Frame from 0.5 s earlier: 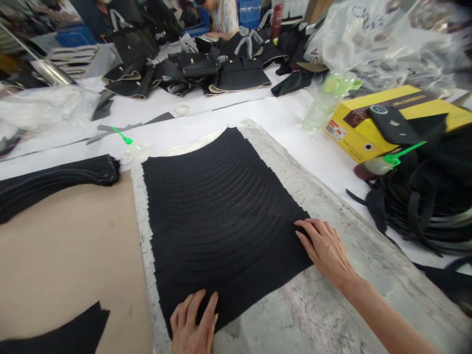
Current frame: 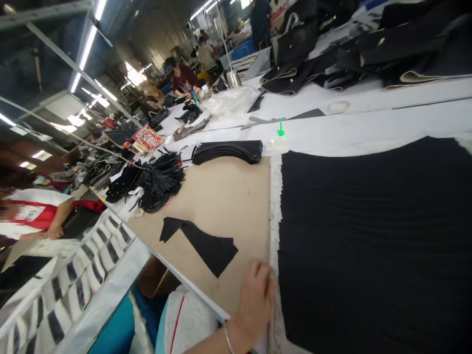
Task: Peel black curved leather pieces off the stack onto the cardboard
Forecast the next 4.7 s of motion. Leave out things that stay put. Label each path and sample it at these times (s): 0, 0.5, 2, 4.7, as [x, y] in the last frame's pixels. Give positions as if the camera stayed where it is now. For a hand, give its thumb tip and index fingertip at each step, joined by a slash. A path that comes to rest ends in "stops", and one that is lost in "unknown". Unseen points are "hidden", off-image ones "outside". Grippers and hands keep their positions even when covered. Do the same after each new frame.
black curved leather piece: [198, 239] [193, 236] [126, 174] outside
left hand: [266, 282]/[270, 276] [207, 250]/[212, 253] [95, 162]/[97, 161] [310, 323]/[299, 308]

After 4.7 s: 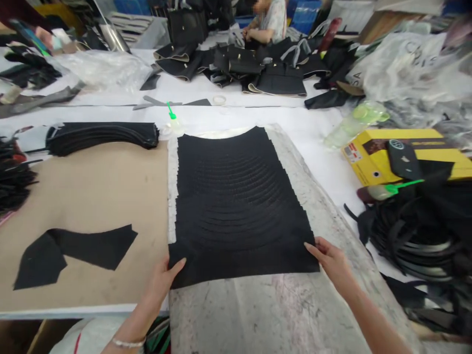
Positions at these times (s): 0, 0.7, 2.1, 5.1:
black curved leather piece: [247, 264] [253, 261] [261, 259] hidden
black curved leather piece: [80, 246] [80, 246] [80, 246] [148, 271]
left hand: [188, 257]/[188, 254] [196, 265]/[190, 267] [189, 267]/[183, 278] [108, 285]/[112, 267]

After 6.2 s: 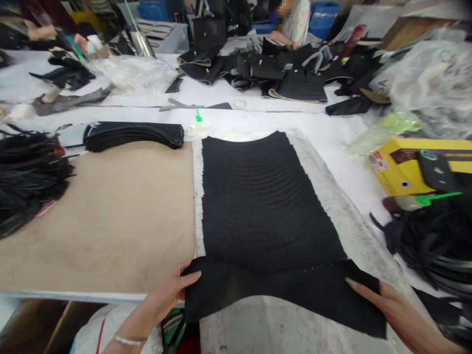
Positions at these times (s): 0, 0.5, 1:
black curved leather piece: [280, 284] [281, 270] [279, 271]
left hand: [202, 272]/[206, 265] [226, 271]/[217, 270] [225, 271]/[215, 267]
right hand: [348, 278]/[349, 292] [345, 253]/[348, 258] [344, 241]/[343, 238]

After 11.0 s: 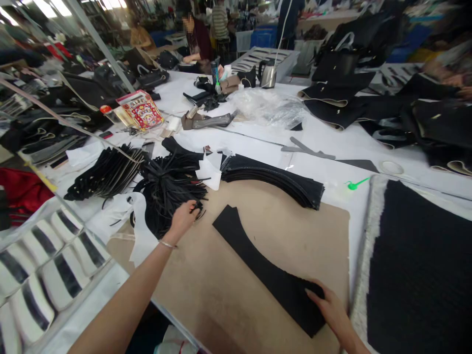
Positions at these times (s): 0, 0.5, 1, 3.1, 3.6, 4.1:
thin stack of black curved leather pieces: [262, 267] [251, 264] [242, 261] [245, 264] [239, 259] [232, 263]
left hand: [197, 210]/[195, 204] [205, 233]/[202, 231] [208, 242]/[202, 234] [204, 233]/[192, 226] unknown
right hand: [309, 289]/[304, 282] [296, 268]/[291, 267] [285, 274]/[281, 273] [293, 261]/[298, 259] [286, 316]/[271, 302] [278, 307]/[269, 304]

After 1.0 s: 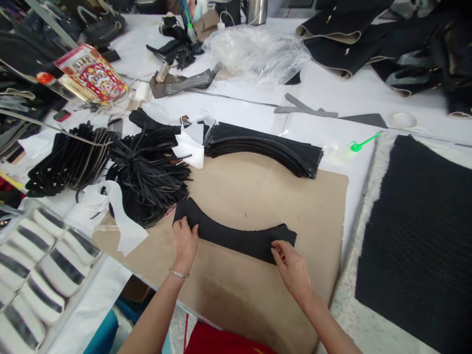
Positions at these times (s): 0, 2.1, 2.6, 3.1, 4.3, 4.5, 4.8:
thin stack of black curved leather pieces: [233, 239] [237, 240] [229, 238] [224, 240] [264, 240] [265, 250] [262, 245]
left hand: [195, 224]/[188, 217] [191, 216]/[178, 209] unknown
right hand: [276, 249]/[272, 248] [285, 234]/[291, 230] [277, 287]/[262, 276] [269, 279]/[260, 278] [315, 288]/[306, 273] [319, 298]/[308, 285] [320, 290]/[310, 277]

